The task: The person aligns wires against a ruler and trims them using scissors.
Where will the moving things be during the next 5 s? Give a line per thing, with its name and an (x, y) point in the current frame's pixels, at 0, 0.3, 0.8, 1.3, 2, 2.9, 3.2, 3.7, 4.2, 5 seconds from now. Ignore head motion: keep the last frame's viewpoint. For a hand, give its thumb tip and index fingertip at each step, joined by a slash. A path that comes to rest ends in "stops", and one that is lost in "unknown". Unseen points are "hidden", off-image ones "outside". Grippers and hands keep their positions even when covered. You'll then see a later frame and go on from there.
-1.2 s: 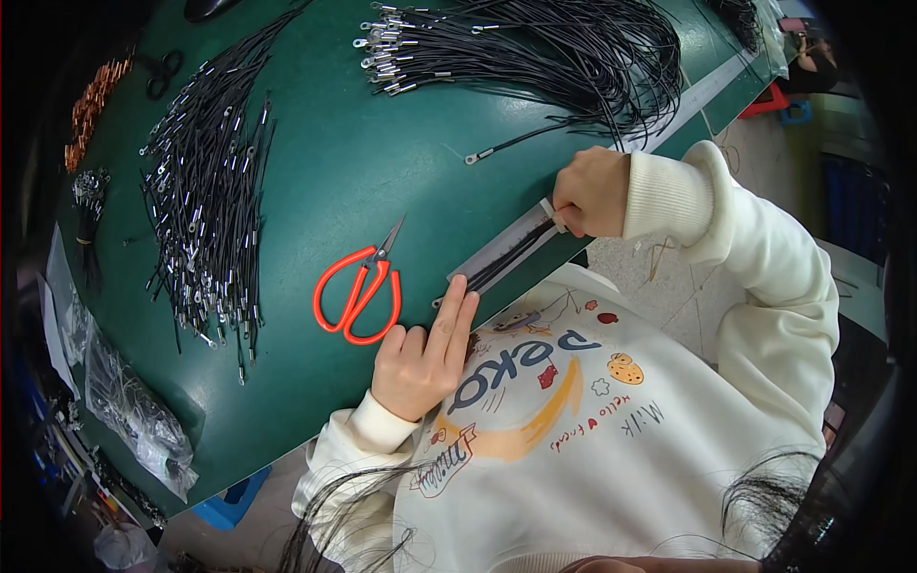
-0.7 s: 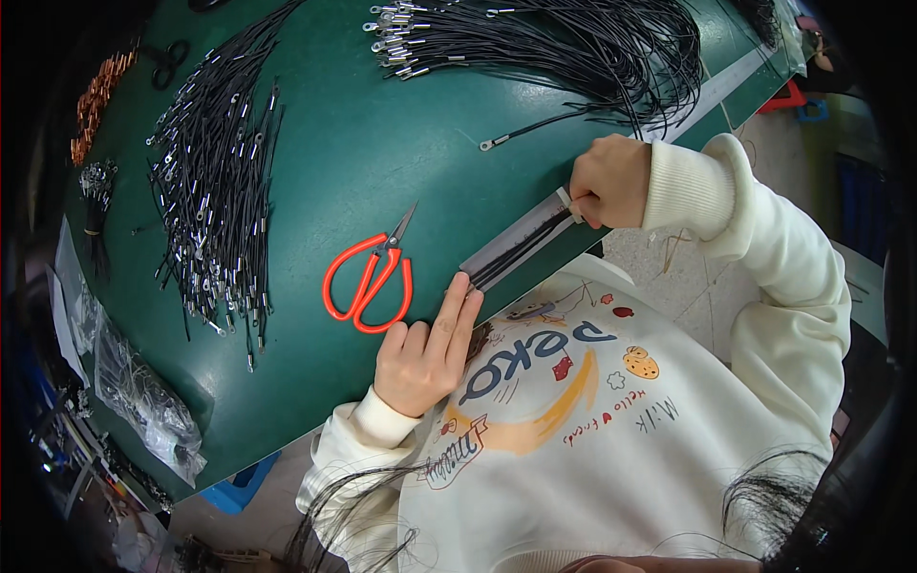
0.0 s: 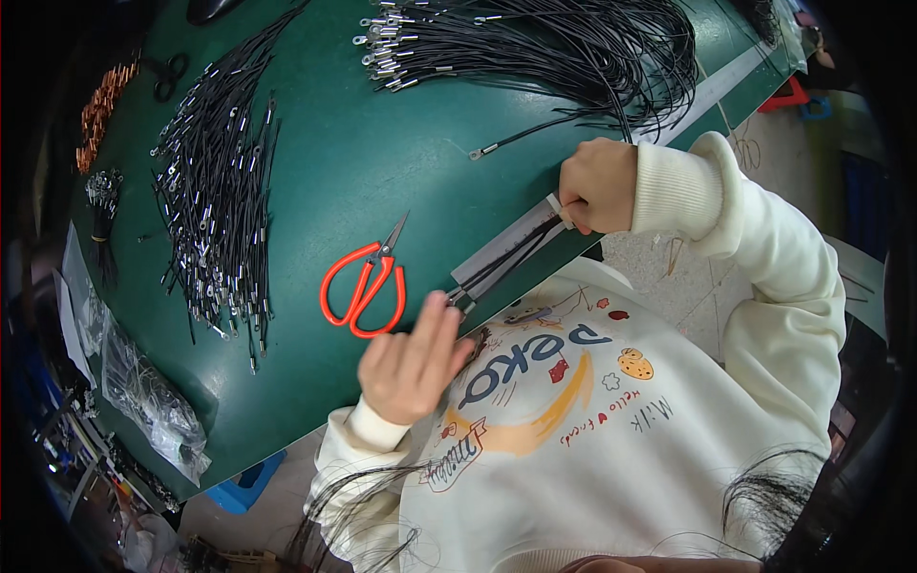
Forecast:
red-handled scissors: (371, 279) (375, 277) (449, 359) (525, 260) (540, 264) (518, 248) (500, 239) (483, 238) (354, 210) (298, 255)
bunch of black wires with ring terminals: (504, 259) (504, 257) (473, 218) (451, 198) (451, 214) (422, 219) (399, 217) (374, 223) (391, 214) hidden
left hand: (432, 330)/(439, 302) (366, 306)/(357, 273) (466, 360)/(466, 320) (523, 289)/(520, 253) (535, 280)/(534, 245) (520, 251)/(515, 232) (506, 237)/(502, 221) (497, 235)/(499, 227) (363, 221)/(334, 212) (299, 265)/(279, 258)
right hand: (577, 208)/(587, 226) (577, 207)/(589, 226) (564, 198)/(575, 220) (569, 183)/(568, 210) (575, 188)/(569, 211) (531, 184)/(530, 204) (499, 172)/(503, 192) (469, 170)/(489, 187) (587, 230)/(574, 227) (532, 130)/(530, 104)

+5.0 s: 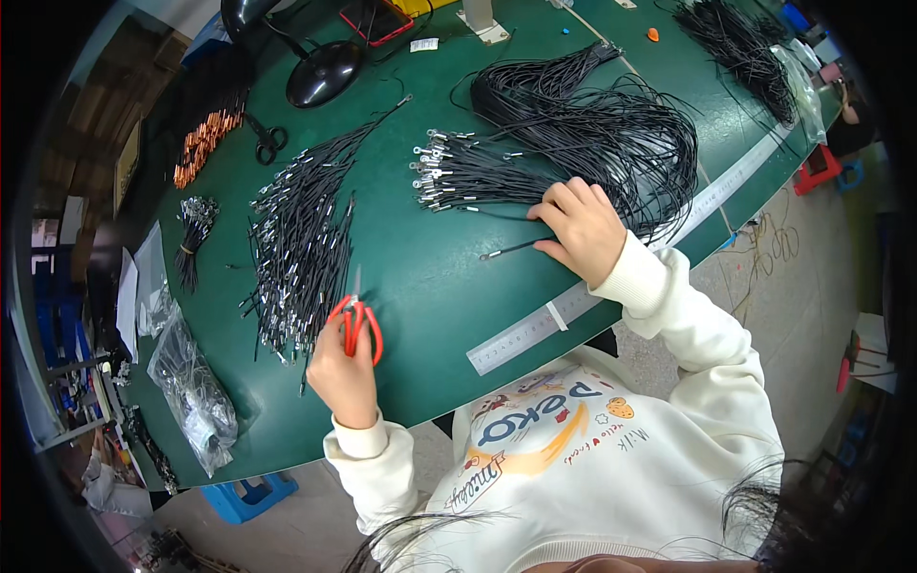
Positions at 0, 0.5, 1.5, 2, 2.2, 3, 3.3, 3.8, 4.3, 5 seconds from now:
bunch of black wires with ring terminals: (530, 241) (510, 301) (502, 335) (508, 357) (502, 353) (498, 354) (499, 352) (513, 345) (520, 344) (521, 342)
left hand: (354, 325)/(340, 317) (501, 321)/(495, 283) (491, 350)/(495, 347) (488, 371)/(492, 378) (477, 372)/(477, 366) stops
right hand: (546, 245)/(543, 224) (525, 293)/(528, 282) (529, 332)/(532, 321) (529, 351)/(534, 346) (528, 342)/(532, 341) (523, 346)/(534, 344) (523, 345)/(534, 342) (553, 327)/(567, 326) (577, 314)/(588, 322) (581, 311)/(591, 316)

